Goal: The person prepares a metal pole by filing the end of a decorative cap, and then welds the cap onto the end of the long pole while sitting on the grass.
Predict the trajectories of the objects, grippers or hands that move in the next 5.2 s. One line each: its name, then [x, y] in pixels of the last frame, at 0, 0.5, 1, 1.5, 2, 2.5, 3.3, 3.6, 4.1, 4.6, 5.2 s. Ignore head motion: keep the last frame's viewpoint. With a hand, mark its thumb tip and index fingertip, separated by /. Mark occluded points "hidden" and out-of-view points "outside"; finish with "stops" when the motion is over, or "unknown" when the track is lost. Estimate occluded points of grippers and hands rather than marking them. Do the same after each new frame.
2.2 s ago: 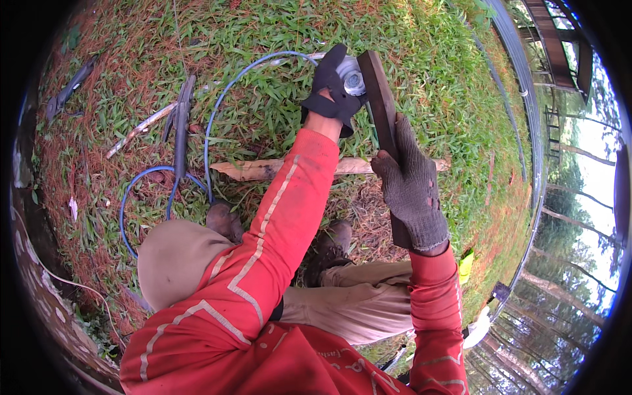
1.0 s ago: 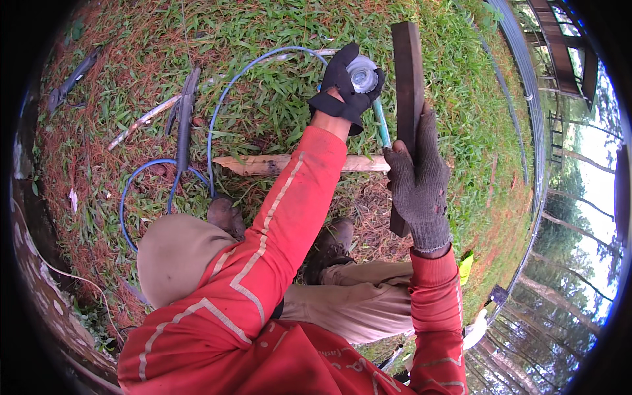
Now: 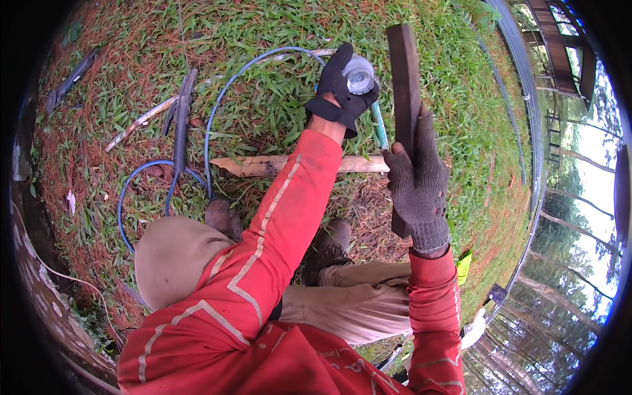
long dark brown flat bar: [406, 126] [397, 134] [391, 137] [388, 139] [393, 140] [398, 130] [401, 128] [398, 131] [402, 122] [412, 122] [403, 129]

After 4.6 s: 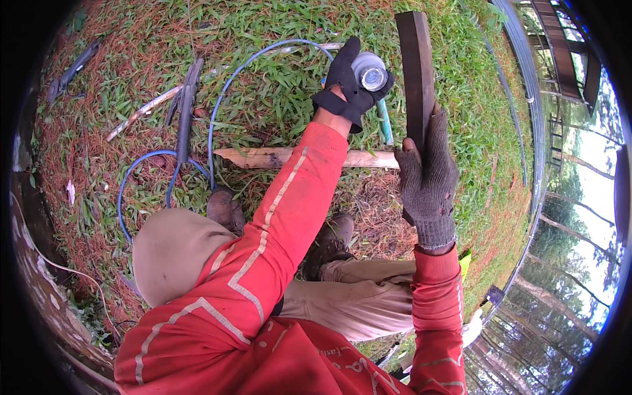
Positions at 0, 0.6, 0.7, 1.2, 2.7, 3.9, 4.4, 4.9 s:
silver decorative finial cap: [369, 73] [371, 71] [363, 71] [365, 73] [361, 72] [359, 64] [358, 68] [369, 73]
long dark brown flat bar: [419, 116] [409, 123] [399, 128] [396, 131] [396, 128] [407, 119] [397, 128] [410, 123]
left hand: [350, 41]/[368, 47] [354, 42]/[370, 49] [355, 40]/[369, 47] [354, 40]/[366, 48] [354, 41]/[362, 41] [345, 42]/[362, 47] [343, 42]/[355, 41] [349, 41]/[364, 44]
right hand: [407, 144]/[433, 108] [400, 145]/[422, 109] [399, 146]/[421, 110] [395, 148]/[415, 112] [397, 147]/[416, 112] [407, 147]/[430, 113] [398, 148]/[418, 114] [401, 147]/[423, 113]

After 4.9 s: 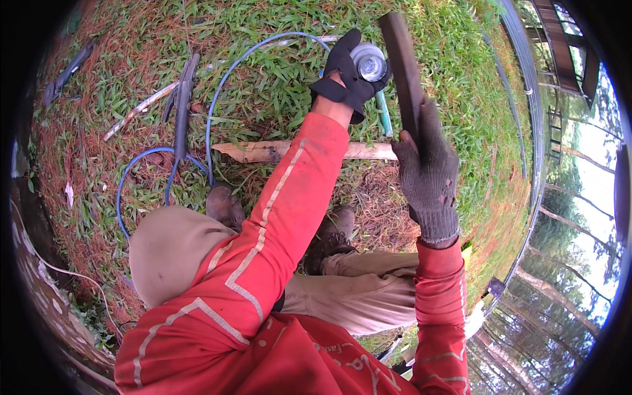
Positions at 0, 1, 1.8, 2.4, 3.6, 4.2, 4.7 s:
long dark brown flat bar: [412, 113] [406, 120] [406, 120] [415, 125] [418, 121] [417, 112] [407, 125]
left hand: [348, 31]/[363, 35] [354, 28]/[373, 36] [365, 35]/[379, 36] [358, 33]/[379, 41] [357, 34]/[379, 43] [361, 34]/[368, 41] [365, 34]/[375, 42]

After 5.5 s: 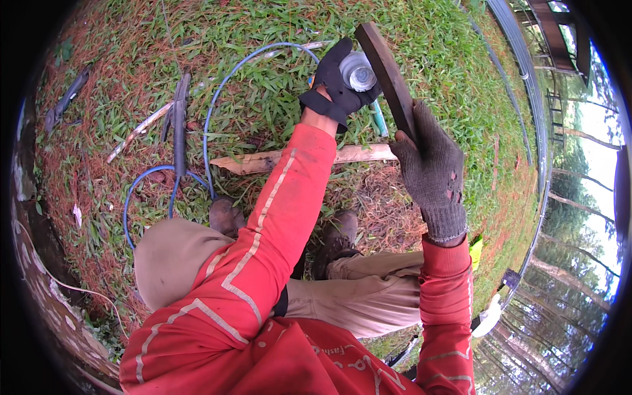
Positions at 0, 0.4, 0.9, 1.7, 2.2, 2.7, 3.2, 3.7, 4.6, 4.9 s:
silver decorative finial cap: [358, 72] [359, 72] [344, 74] [355, 70] [347, 73] [359, 68] [351, 72] [362, 75] [351, 69] [354, 71]
long dark brown flat bar: [404, 115] [414, 102] [388, 119] [416, 100] [391, 119] [409, 107] [398, 123] [407, 110] [400, 118] [401, 112]
left hand: [343, 41]/[365, 45] [343, 47]/[356, 52] [341, 48]/[354, 48] [340, 44]/[350, 47] [346, 41]/[358, 46] [340, 44]/[354, 46] [343, 42]/[354, 43] [352, 47]/[364, 51] [333, 42]/[359, 45] [338, 44]/[353, 48]
right hand: [400, 137]/[419, 107] [404, 136]/[422, 100] [393, 138]/[404, 103] [406, 135]/[428, 100] [396, 141]/[407, 110] [404, 139]/[423, 106] [399, 141]/[411, 112] [404, 140]/[422, 109] [399, 139]/[415, 111] [400, 135]/[416, 106]

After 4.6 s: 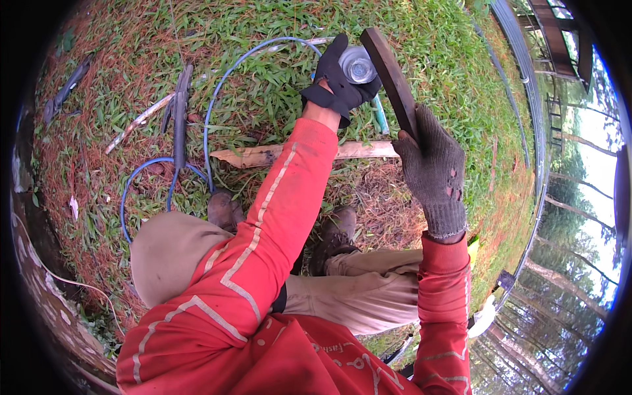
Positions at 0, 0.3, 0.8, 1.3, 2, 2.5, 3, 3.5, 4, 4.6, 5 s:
silver decorative finial cap: [357, 66] [360, 68] [362, 70] [359, 71] [361, 69] [352, 66] [324, 55] [308, 78] [301, 76] [298, 74] [317, 82]
long dark brown flat bar: [406, 116] [407, 109] [408, 110] [401, 117] [425, 102] [402, 119] [450, 132] [392, 108] [333, 85] [348, 54] [364, 35]
blue welding ground cable: [225, 76] [225, 76] [225, 76] [225, 76] [225, 76] [225, 76] [225, 76] [225, 76] [224, 79] [230, 66] [239, 69]
left hand: [341, 39]/[367, 43] [346, 41]/[360, 46] [353, 42]/[360, 47] [353, 44]/[362, 49] [347, 41]/[360, 48] [345, 38]/[355, 39] [329, 43]/[329, 44] [307, 70]/[315, 69] [298, 71]/[304, 67] [296, 71]/[304, 67] [321, 83]/[320, 77]
right hand: [405, 135]/[421, 109] [406, 131]/[423, 104] [402, 141]/[420, 109] [403, 140]/[415, 110] [416, 132]/[438, 102] [407, 142]/[423, 113] [442, 158]/[462, 129] [375, 117]/[384, 117] [323, 95]/[332, 91] [334, 65]/[340, 61] [361, 41]/[368, 37]

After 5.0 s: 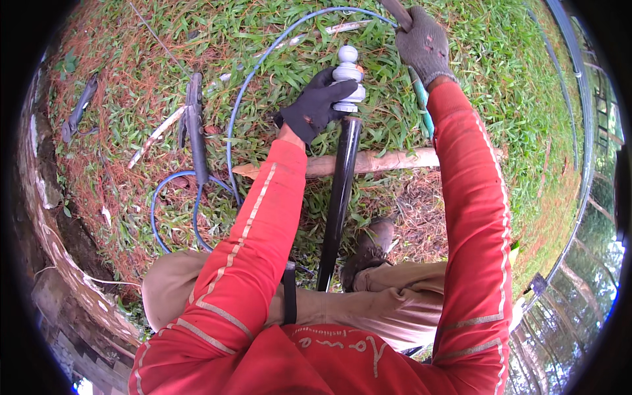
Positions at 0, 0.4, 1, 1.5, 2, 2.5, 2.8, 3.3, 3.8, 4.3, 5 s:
silver decorative finial cap: [348, 80] [351, 85] [355, 91] [355, 90] [357, 94] [343, 74] [347, 46] [388, 37] [407, 42] [416, 53] [416, 63]
long dark brown flat bar: [403, 18] [437, 65] [466, 118] [471, 127] [478, 143] [482, 145] [459, 121] [475, 138] [470, 174] [468, 164] [468, 161]
left hand: [352, 82]/[352, 73] [362, 88]/[360, 81] [362, 91]/[363, 83] [361, 90]/[364, 83] [363, 88]/[368, 89] [342, 58]/[345, 60] [322, 23]/[349, 23] outside/[374, 1] [374, 2]/[401, 5] [390, 4]/[421, 9] [397, 13]/[427, 20]
right hand: [400, 26]/[409, 21] [435, 81]/[442, 73] [454, 132]/[465, 128] [456, 137]/[465, 138] [463, 146]/[470, 151] [469, 148]/[475, 147] [455, 151]/[477, 109] [441, 207]/[492, 143] [451, 221]/[504, 171] [451, 216]/[506, 168] [457, 213]/[507, 167]

